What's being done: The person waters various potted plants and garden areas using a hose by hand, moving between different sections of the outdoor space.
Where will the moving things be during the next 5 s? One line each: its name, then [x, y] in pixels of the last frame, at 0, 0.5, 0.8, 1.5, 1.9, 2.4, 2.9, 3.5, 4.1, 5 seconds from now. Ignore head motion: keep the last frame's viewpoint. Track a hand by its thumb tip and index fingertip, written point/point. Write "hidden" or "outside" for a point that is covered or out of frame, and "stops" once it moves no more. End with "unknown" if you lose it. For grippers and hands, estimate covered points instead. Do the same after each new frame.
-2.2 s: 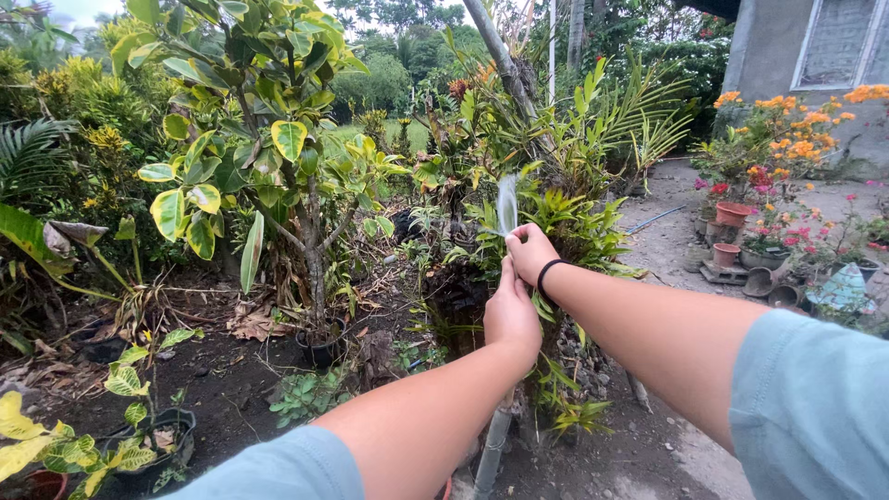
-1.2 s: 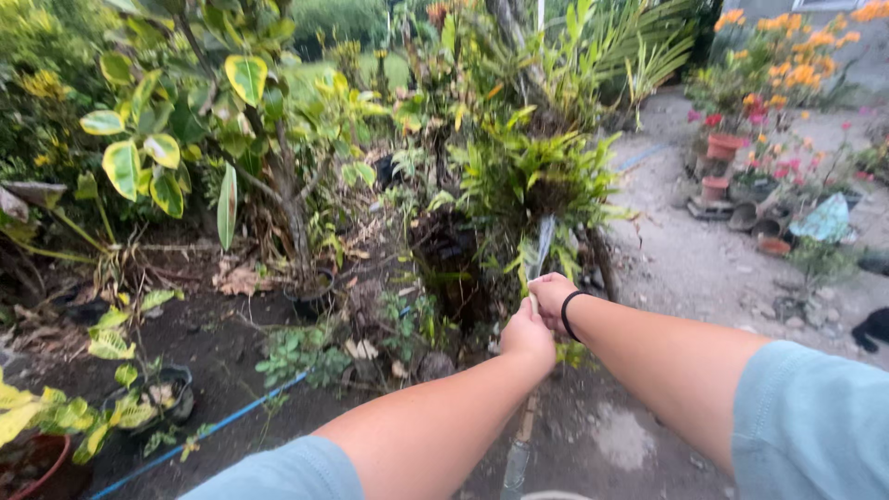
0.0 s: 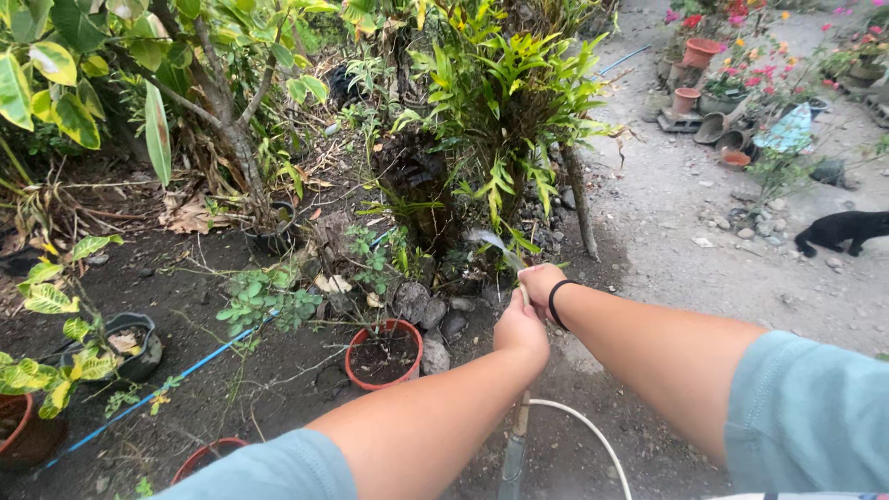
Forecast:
garden hose with taped section: [518, 428] [492, 365] [489, 300] [478, 275] [451, 281] [452, 273] [479, 268] [520, 327] [583, 467] [575, 499]
left hand: [527, 306]/[526, 294] [520, 223]/[514, 197] [517, 149]/[508, 119] [485, 111]/[466, 83] [455, 114]/[437, 84] [469, 110]/[456, 83] [510, 108]/[499, 82] [545, 187]/[535, 165] [664, 352]/[661, 333] outside
right hand: [520, 275]/[519, 282] [521, 180]/[529, 181] [511, 94]/[514, 100] [464, 61]/[466, 65] [435, 57]/[437, 62] [454, 61]/[455, 68] [497, 66]/[494, 79] [537, 150]/[537, 165] [663, 322]/[669, 323] outside

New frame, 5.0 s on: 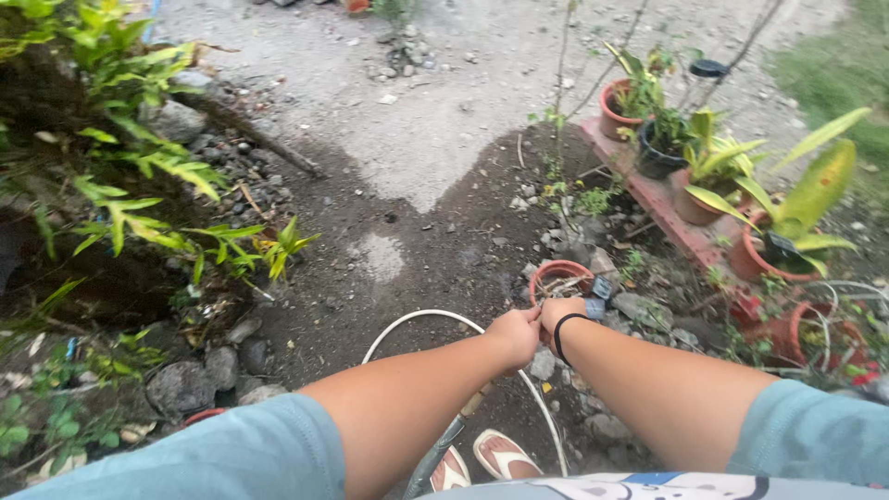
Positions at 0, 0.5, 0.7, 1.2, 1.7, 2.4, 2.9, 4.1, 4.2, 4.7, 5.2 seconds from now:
garden hose with taped section: [458, 421] [458, 421] [459, 418] [440, 386] [438, 351] [485, 278] [465, 255] [500, 130] [485, 123] [409, 93] [430, 72]
left hand: [541, 321]/[544, 316] [544, 321]/[551, 305] [543, 319]/[547, 304] [527, 289]/[538, 276] [524, 254]/[532, 245] [573, 174]/[576, 180] [562, 164]/[561, 175] [486, 112]/[497, 116] [471, 106]/[483, 106] [399, 83]/[402, 78] [427, 64]/[429, 58]
right hand: [545, 311]/[540, 309] [555, 301]/[550, 299] [552, 299]/[546, 298] [545, 266]/[535, 268] [541, 237]/[541, 237] [585, 181]/[577, 185] [572, 186]/[563, 187] [518, 132]/[511, 137] [502, 124]/[495, 129] [414, 94]/[420, 94] [432, 68]/[439, 66]

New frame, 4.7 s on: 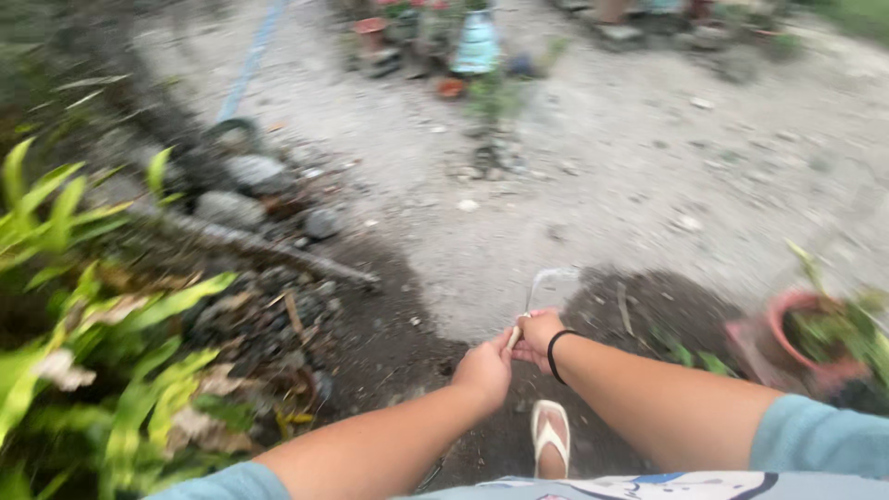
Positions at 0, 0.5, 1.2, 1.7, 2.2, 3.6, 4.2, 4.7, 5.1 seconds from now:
garden hose with taped section: [514, 336] [545, 291] [491, 282] [517, 281] [508, 248] [509, 126] [458, 99] [540, 195] [582, 144]
left hand: [508, 350]/[511, 329] [547, 298]/[550, 281] [504, 297]/[488, 281] [526, 294]/[514, 277] [517, 255]/[510, 239] [516, 118]/[509, 114] [468, 89]/[458, 88] [416, 52]/[402, 63] [444, 1]/[423, 5]
right hand: [516, 320]/[525, 315] [546, 275]/[555, 268] [479, 271]/[480, 266] [511, 267]/[512, 256] [502, 237]/[502, 232] [500, 127]/[500, 129] [446, 100]/[447, 103] [373, 91]/[371, 95] [380, 35]/[374, 38]

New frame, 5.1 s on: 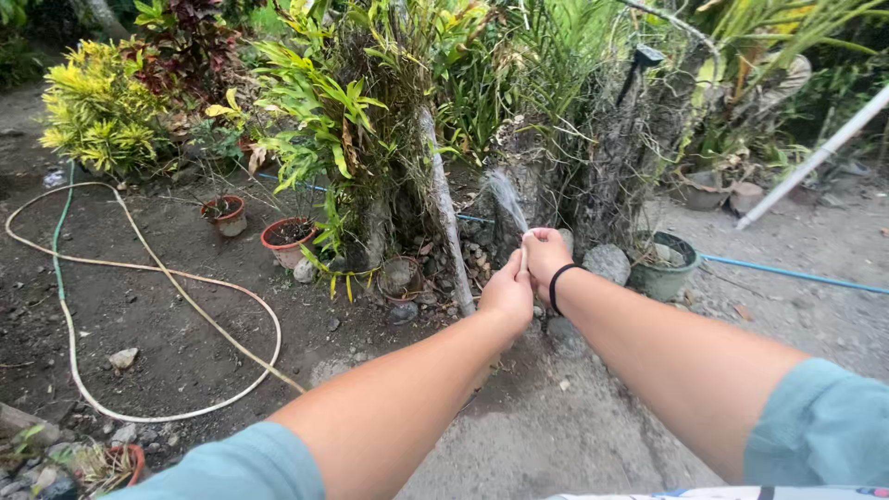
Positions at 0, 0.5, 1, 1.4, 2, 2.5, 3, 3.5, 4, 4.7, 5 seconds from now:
garden hose with taped section: [264, 365] [197, 465] [187, 475] [177, 484] [187, 473] [234, 434] [223, 445] [231, 440] [242, 454] outside outside
left hand: [523, 269]/[521, 249] [499, 348]/[498, 313] [481, 328]/[477, 286] [465, 334]/[464, 294] [497, 410]/[505, 386] [597, 413]/[597, 385] [583, 444]/[583, 415] [577, 424]/[575, 387] [567, 435]/[558, 396] outside outside
right hand: [525, 235]/[528, 234] [508, 290]/[513, 284] [488, 252]/[494, 248] [475, 261]/[482, 255] [498, 359]/[495, 359] [604, 361]/[604, 360] [590, 391]/[588, 388] [589, 360]/[594, 356] [562, 375]/[554, 379] [522, 380]/[524, 384] [435, 432]/[437, 438]

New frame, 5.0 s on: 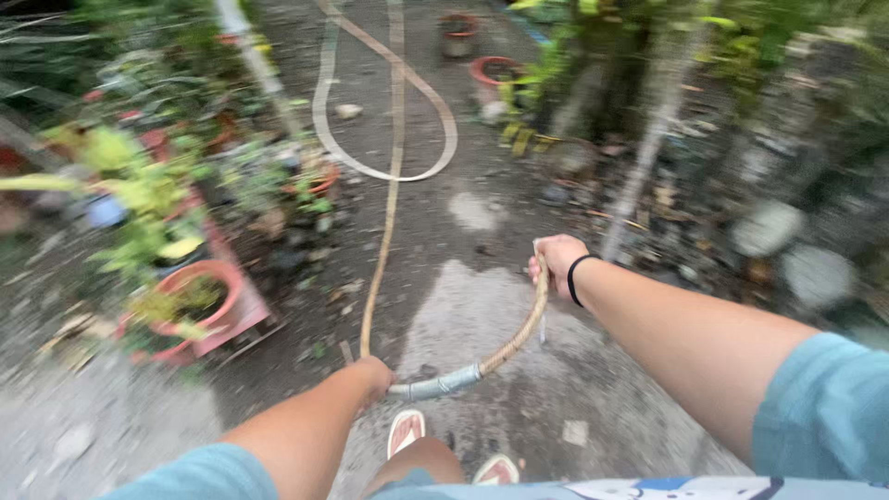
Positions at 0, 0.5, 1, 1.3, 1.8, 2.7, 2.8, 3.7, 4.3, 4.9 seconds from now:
garden hose with taped section: [442, 383] [339, 482] outside outside outside outside outside outside outside outside
left hand: [378, 391]/[382, 394] outside outside outside outside outside outside outside outside outside
right hand: [535, 245]/[534, 249] [369, 283]/[368, 290] [194, 400]/[191, 409] [139, 460]/[132, 469] [47, 439]/[66, 444] outside outside outside outside outside

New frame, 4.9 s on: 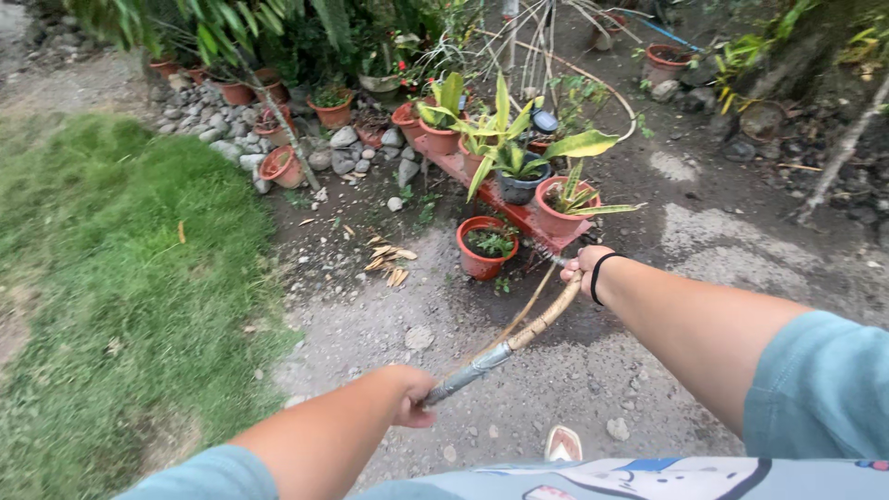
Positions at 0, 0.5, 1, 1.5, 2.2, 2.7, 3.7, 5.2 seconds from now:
garden hose with taped section: [475, 369] [508, 376] [535, 392] [525, 396] [423, 316] [409, 281] [423, 218] [378, 180]
left hand: [436, 395]/[431, 403] [464, 401]/[463, 401] [482, 431]/[485, 430] [469, 437]/[471, 437] [379, 370]/[376, 363] [368, 342]/[365, 335] [388, 288]/[389, 290] [395, 94]/[400, 79]
right hand: [585, 256]/[577, 252] [617, 235]/[610, 237] [634, 229]/[628, 236] [648, 229]/[638, 234] [524, 186]/[518, 186] [500, 157]/[493, 159] [490, 124]/[484, 120] [434, 84]/[432, 89]

